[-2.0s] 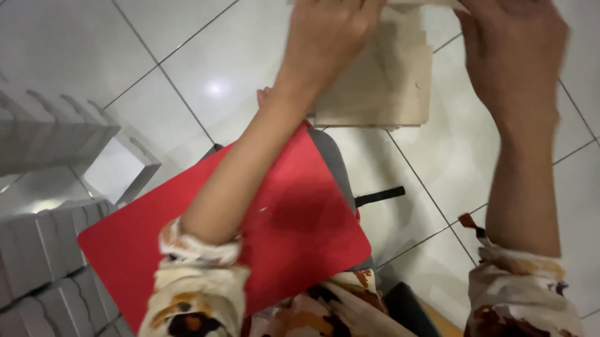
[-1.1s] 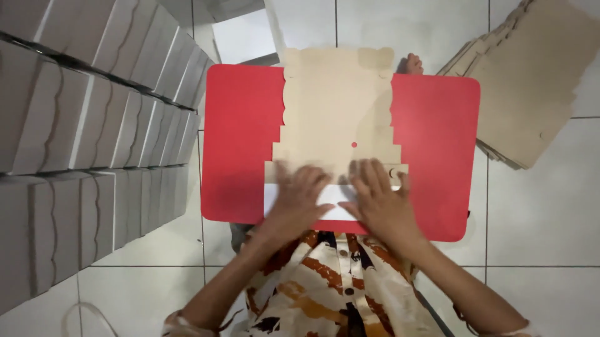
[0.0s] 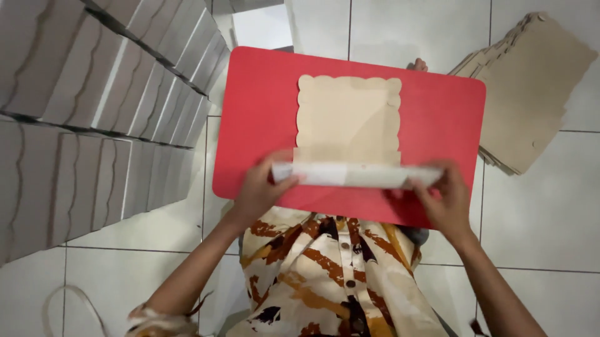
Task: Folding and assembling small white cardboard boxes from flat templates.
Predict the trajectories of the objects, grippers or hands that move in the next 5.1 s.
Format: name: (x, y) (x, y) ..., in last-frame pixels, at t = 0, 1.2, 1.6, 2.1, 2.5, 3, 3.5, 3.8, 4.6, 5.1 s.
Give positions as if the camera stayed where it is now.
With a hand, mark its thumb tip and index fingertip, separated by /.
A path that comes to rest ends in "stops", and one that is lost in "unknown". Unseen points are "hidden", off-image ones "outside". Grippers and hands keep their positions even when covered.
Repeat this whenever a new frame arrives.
white and brown cardboard box template: (349, 140) (348, 141) (352, 142) (353, 142) (365, 129) (388, 134) (337, 118) (332, 118) (321, 123) (317, 121)
left hand: (300, 184)/(288, 155) (313, 140)/(317, 106) (355, 133)/(362, 101) (343, 122)/(347, 96) (344, 73)/(345, 71) (375, 158)/(383, 143) (396, 164)/(388, 162) (372, 157)/(373, 150) (370, 158)/(378, 152) (373, 161)/(379, 150)
right hand: (413, 184)/(430, 165) (352, 95)/(361, 69) (350, 128)/(352, 103) (377, 120)/(375, 97) (411, 107)/(445, 65) (469, 124)/(477, 134) (420, 146)/(419, 146) (393, 164)/(401, 168) (383, 159)/(385, 168) (382, 156)/(386, 163)

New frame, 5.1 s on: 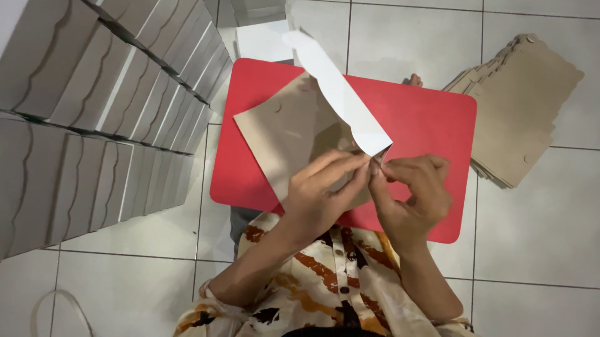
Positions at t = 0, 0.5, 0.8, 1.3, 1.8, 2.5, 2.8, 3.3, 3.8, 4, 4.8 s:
white and brown cardboard box template: (314, 126) (315, 130) (318, 123) (371, 163) (355, 156) (332, 147) (335, 147) (337, 146) (347, 145) (359, 154) (326, 141)
left hand: (366, 165)/(372, 155) (373, 180)/(373, 156) (361, 159)/(359, 143) (357, 213)/(369, 226) (373, 236)/(379, 176) (361, 221)/(375, 184) (360, 221)/(381, 185) (351, 215)/(381, 186) (355, 216)/(384, 195) (344, 205)/(349, 163) (245, 213)/(273, 186)
right hand: (375, 161)/(379, 168) (366, 165)/(376, 163) (349, 180)/(387, 153) (479, 114)/(442, 92) (384, 198)/(387, 202) (387, 182)/(394, 188) (391, 183)/(396, 189) (391, 183)/(386, 183) (385, 198)/(395, 152) (401, 188)/(417, 165) (432, 155)/(454, 135)

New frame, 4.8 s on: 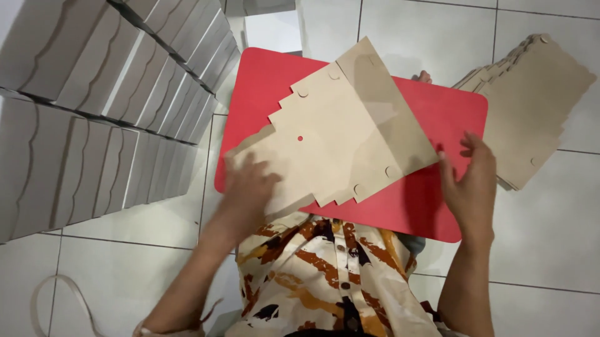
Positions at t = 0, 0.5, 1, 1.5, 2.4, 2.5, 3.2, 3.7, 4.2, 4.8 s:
white and brown cardboard box template: (333, 136) (334, 132) (324, 130) (306, 137) (302, 133) (308, 130) (317, 124) (304, 128) (286, 132) (326, 109)
left hand: (249, 205)/(278, 180) (328, 192)/(335, 182) (330, 182)/(342, 174) (325, 210)/(337, 193) (318, 184)/(322, 180) (322, 177)/(324, 171) (405, 95)/(374, 127) (406, 114)/(374, 128) (378, 144)/(371, 135) (387, 117)/(385, 129)
right hand: (441, 154)/(466, 134) (433, 148)/(436, 147) (384, 143)/(390, 141) (324, 199)/(329, 200) (370, 182)/(399, 180) (383, 174)/(419, 172) (403, 135)/(408, 135) (374, 164)/(380, 166) (393, 165)/(393, 165) (397, 159)/(400, 158)

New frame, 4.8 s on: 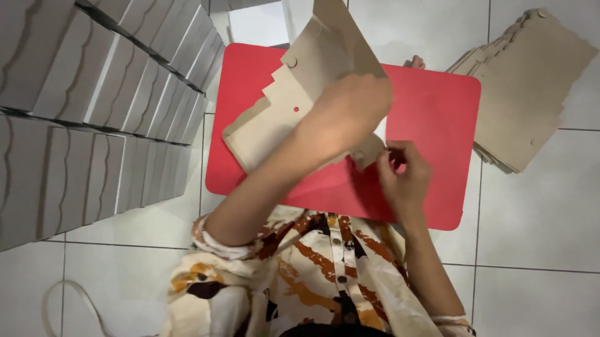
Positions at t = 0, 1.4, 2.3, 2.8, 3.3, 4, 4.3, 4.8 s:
white and brown cardboard box template: (309, 103) (300, 115) (291, 116) (297, 112) (298, 111) (279, 118) (282, 113) (285, 112)
left hand: (370, 108)/(369, 120) (333, 161)/(334, 149) (333, 168)/(335, 151) (322, 170)/(325, 156) (309, 164)/(311, 163) (324, 152)/(323, 141) (324, 149)/(325, 136) (329, 151)/(327, 149)
right hand: (386, 149)/(389, 148) (350, 161)/(349, 166) (335, 153)/(343, 151) (358, 134)/(377, 125) (353, 145)/(351, 154) (339, 149)/(339, 145) (336, 149)/(338, 146) (332, 154)/(334, 151)

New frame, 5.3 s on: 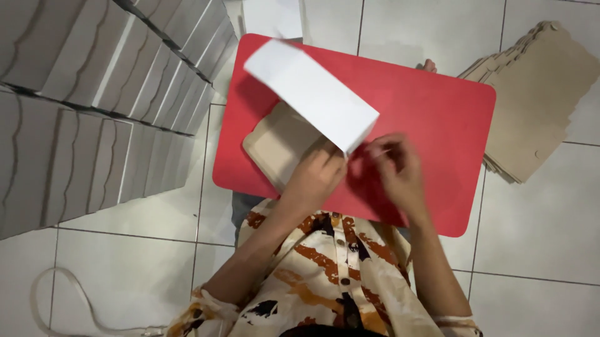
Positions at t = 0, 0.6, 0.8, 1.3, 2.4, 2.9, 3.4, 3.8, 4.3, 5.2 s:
white and brown cardboard box template: (307, 112) (371, 137) (369, 139) (358, 143) (329, 123) (329, 130) (332, 130) (331, 132) (330, 128) (344, 133)
left hand: (342, 170)/(341, 165) (360, 168)/(360, 169) (350, 174)/(360, 158) (378, 99)/(372, 116) (373, 148)/(355, 119) (361, 148)/(349, 120) (305, 141)/(301, 122) (304, 145)/(302, 125) (353, 156)/(353, 130) (384, 193)/(365, 152)
right hand: (375, 151)/(374, 145) (413, 138)/(428, 108) (408, 148)/(422, 124) (419, 154)/(416, 129) (387, 158)/(398, 148) (380, 155)/(384, 154) (383, 155)/(386, 156) (384, 154)/(387, 155) (375, 156)/(378, 153) (377, 158)/(423, 124)

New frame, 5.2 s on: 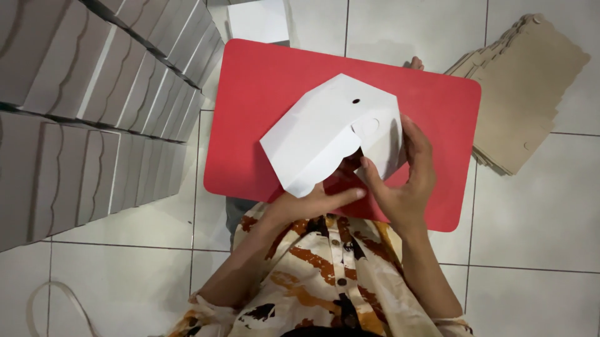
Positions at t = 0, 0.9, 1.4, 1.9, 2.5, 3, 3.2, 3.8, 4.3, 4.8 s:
white and brown cardboard box template: (333, 133) (320, 128) (322, 133) (324, 131) (318, 127) (327, 108) (341, 120) (362, 121) (341, 146) (339, 135)
left hand: (374, 191)/(355, 151) (358, 162)/(357, 146) (364, 153)/(352, 135) (361, 152)/(353, 130) (350, 157)/(344, 132) (366, 171)/(372, 152) (351, 184)/(359, 173) (321, 148)/(313, 139) (343, 181)/(356, 108) (333, 180)/(362, 111)
right hand: (366, 156)/(410, 121) (361, 160)/(377, 143) (380, 143)/(380, 149) (377, 143)/(377, 150) (357, 170)/(355, 159) (381, 168)/(411, 134) (371, 166)/(409, 131) (405, 152)/(404, 152) (402, 182)/(395, 143) (365, 171)/(382, 145)

